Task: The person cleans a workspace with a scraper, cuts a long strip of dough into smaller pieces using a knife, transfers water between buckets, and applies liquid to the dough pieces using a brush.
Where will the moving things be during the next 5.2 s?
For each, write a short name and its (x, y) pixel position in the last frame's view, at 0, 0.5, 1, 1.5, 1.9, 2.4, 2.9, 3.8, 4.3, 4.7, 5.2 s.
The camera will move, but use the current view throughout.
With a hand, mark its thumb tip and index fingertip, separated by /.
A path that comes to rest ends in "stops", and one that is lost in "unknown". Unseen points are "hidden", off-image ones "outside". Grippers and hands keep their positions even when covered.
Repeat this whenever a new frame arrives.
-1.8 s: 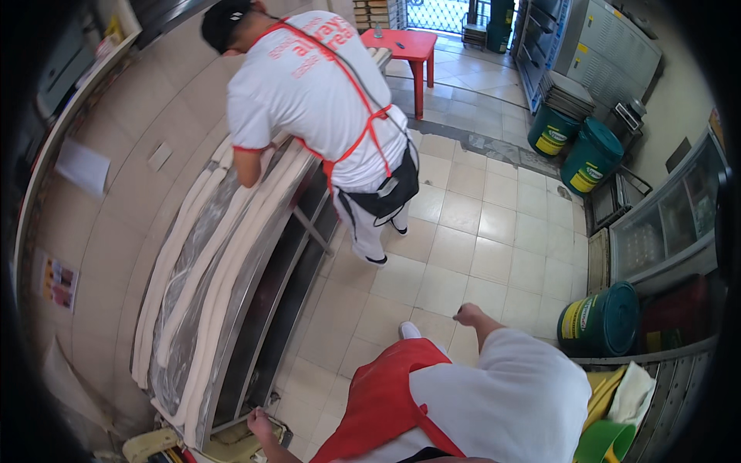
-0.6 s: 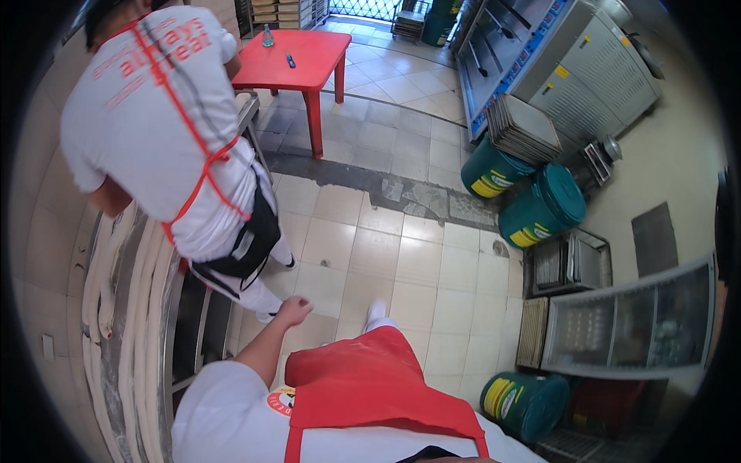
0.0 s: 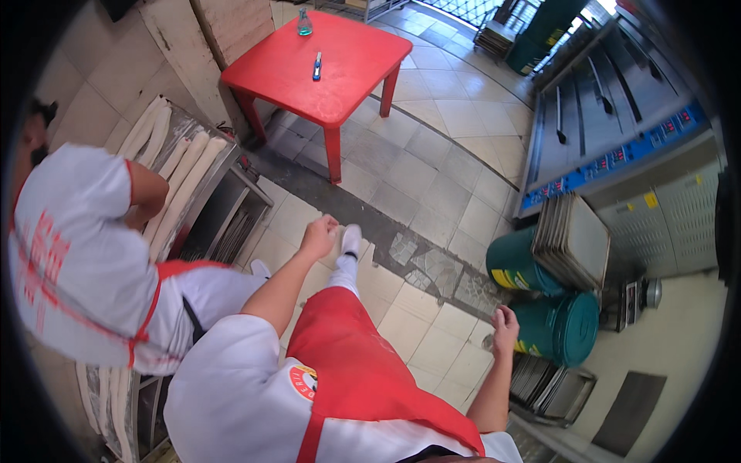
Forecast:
blue and black utility knife: (317, 67) (317, 67) (325, 88) (354, 152) (325, 341) outside outside outside outside hidden hidden
left hand: (335, 227)/(334, 225) (331, 90)/(322, 87) (331, 98)/(325, 102) (374, 170)/(366, 177) (351, 333)/(342, 337) outside outside outside outside outside unknown
right hand: (497, 314)/(496, 310) (485, 336)/(483, 344) (501, 267)/(503, 271) (387, 112)/(375, 121) (285, 318)/(289, 315) (261, 391)/(271, 385) outside outside outside unknown

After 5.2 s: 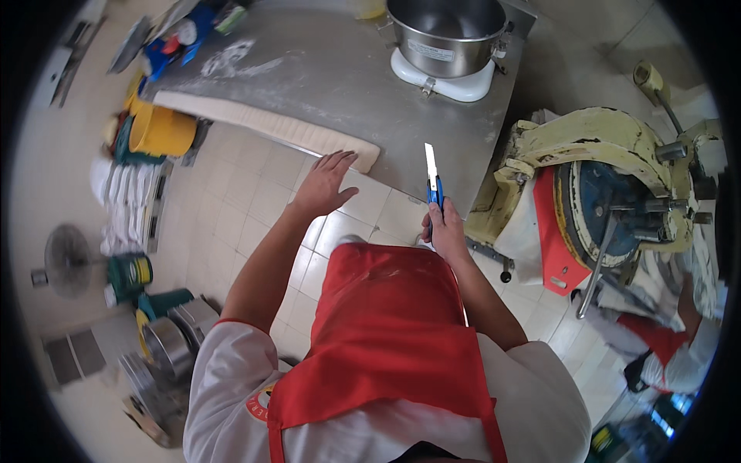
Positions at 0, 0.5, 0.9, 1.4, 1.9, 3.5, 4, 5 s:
blue and black utility knife: (434, 189) (392, 196) (373, 183) (373, 175) (369, 186) (389, 186) (367, 169) (352, 205)
left hand: (354, 192)/(354, 158) (371, 182)/(384, 150) (368, 173)/(381, 146) (373, 160)/(380, 148) (372, 159)/(379, 159) (361, 160)/(369, 152) (370, 144)/(383, 133) (366, 167)/(374, 165)
right hand: (433, 205)/(431, 211) (372, 212)/(388, 207) (357, 208)/(383, 189) (358, 206)/(381, 179) (350, 221)/(375, 190) (365, 195)/(373, 196) (344, 203)/(373, 177) (326, 245)/(352, 216)

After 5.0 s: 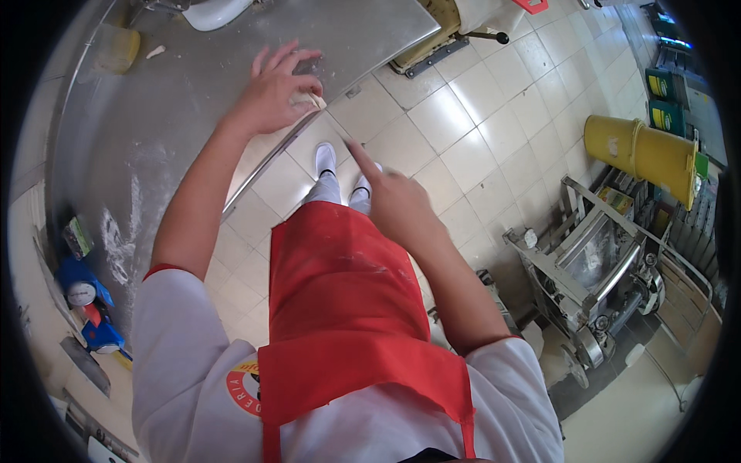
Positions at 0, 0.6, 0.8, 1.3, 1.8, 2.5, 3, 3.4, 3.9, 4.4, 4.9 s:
blue and black utility knife: (348, 141) (443, 204) (417, 148) (304, 51) (342, 138) (210, 269) (262, 284) (192, 260) (137, 202) (151, 42) (395, 190)
blue plastic scraper: (103, 296) (103, 296) (103, 296) (103, 296) (103, 296) (103, 296) (104, 274) (106, 252) (109, 292) (127, 190) (238, 86)
small dough scrap: (313, 101) (280, 41) (172, 36) stops
left hand: (309, 104)/(310, 93) (266, 34)/(269, 30) (180, 64)/(175, 61) (329, 132)/(293, 95) (182, 225)/(173, 215) (113, 252)/(117, 239) (107, 249)/(105, 250) (109, 260)/(111, 255) (109, 223)/(119, 214) (140, 153)/(147, 144) (260, 78)/(264, 57)
right hand: (384, 196)/(363, 147) (440, 230)/(454, 199) (414, 175)/(417, 159) (302, 83)/(305, 71) (326, 149)/(329, 144) (212, 280)/(219, 275) (257, 301)/(276, 301) (194, 280)/(208, 277) (143, 239)/(151, 225) (137, 77)/(155, 78) (371, 197)/(370, 200)

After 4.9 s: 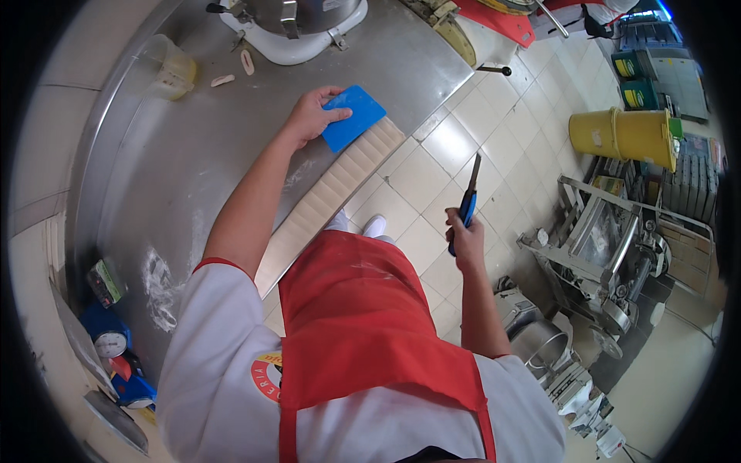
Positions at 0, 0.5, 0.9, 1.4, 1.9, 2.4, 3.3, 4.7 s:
blue and black utility knife: (468, 203) (434, 211) (360, 180) (358, 176) (369, 187) (453, 259) (430, 245) (319, 225)
blue plastic scraper: (352, 117) (359, 128) (354, 130) (351, 134) (355, 139) (371, 147) (309, 185) (293, 205)
left hand: (350, 113)/(345, 95) (353, 120)/(346, 102) (355, 120)/(341, 105) (346, 134)/(339, 117) (340, 171)/(339, 167) (354, 168)/(352, 149) (307, 176)/(299, 153) (302, 194)/(299, 173)
right hand: (450, 211)/(447, 214) (427, 235)/(431, 216) (384, 212)/(371, 177) (388, 209)/(370, 172) (401, 223)/(382, 184) (468, 280)/(459, 250) (438, 270)/(441, 240) (348, 255)/(329, 218)

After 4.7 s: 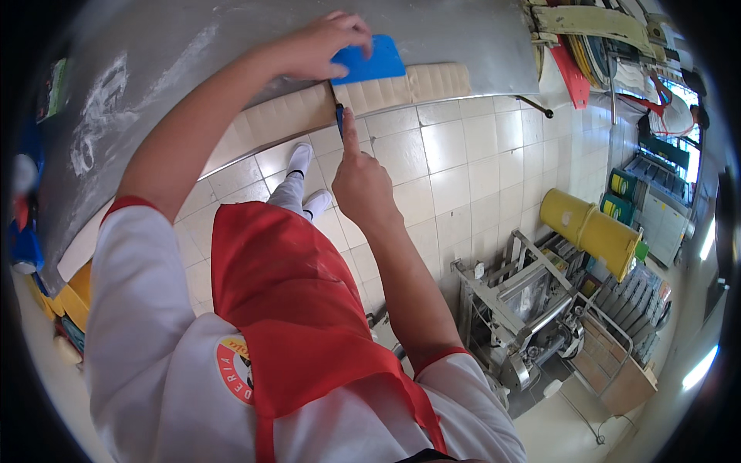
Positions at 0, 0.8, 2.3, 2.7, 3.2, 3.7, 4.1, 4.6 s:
blue and black utility knife: (340, 117) (389, 231) (262, 138) (266, 148) (345, 252) (343, 275) (287, 259) (202, 162)
blue plastic scraper: (369, 59) (360, 46) (297, 77) (291, 79) (295, 63) (219, 97) (228, 98) (235, 100)
left hand: (344, 75)/(358, 53) (353, 57)/(349, 25) (288, 83)/(292, 51) (247, 125)/(251, 118) (284, 72)/(279, 40) (214, 108)/(226, 78) (223, 107)/(233, 79) (229, 106)/(233, 73)
right hand: (350, 168)/(357, 115) (391, 265)/(407, 230) (276, 190)/(277, 133) (282, 206)/(286, 153) (342, 282)/(359, 251) (340, 300)/(357, 273) (290, 289)/(301, 256) (217, 210)/(214, 158)

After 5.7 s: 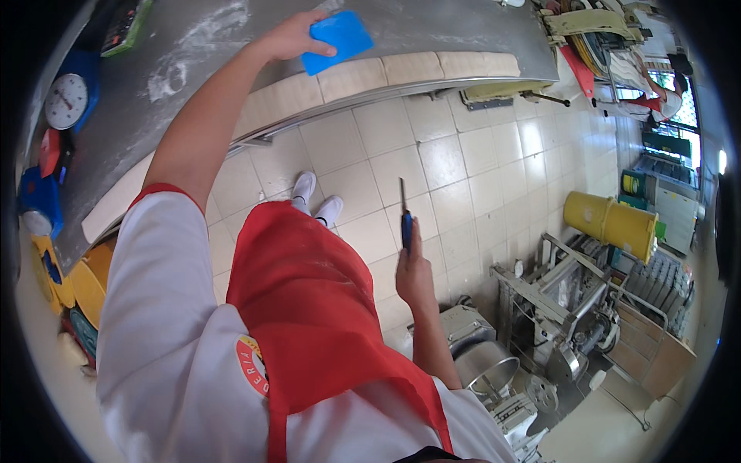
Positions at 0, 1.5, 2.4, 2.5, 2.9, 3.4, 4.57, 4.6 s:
blue and black utility knife: (406, 225) (259, 124) (335, 248) (345, 246) (346, 267) (258, 239) (222, 209) (231, 228)
blue plastic scraper: (338, 42) (293, 75) (290, 71) (284, 68) (221, 95) (234, 96) (222, 101) (223, 100)
left hand: (329, 56)/(331, 30) (284, 85)/(293, 52) (275, 77)/(275, 49) (276, 77)/(273, 50) (214, 105)/(223, 83) (225, 108)/(234, 79) (192, 140)/(195, 133) (193, 138)/(197, 127)
right hand: (403, 254)/(420, 222) (267, 166)/(270, 117) (338, 279)/(351, 245) (347, 276)/(363, 242) (345, 291)/(360, 263) (261, 269)/(270, 233) (234, 250)/(233, 202) (242, 262)/(243, 217)

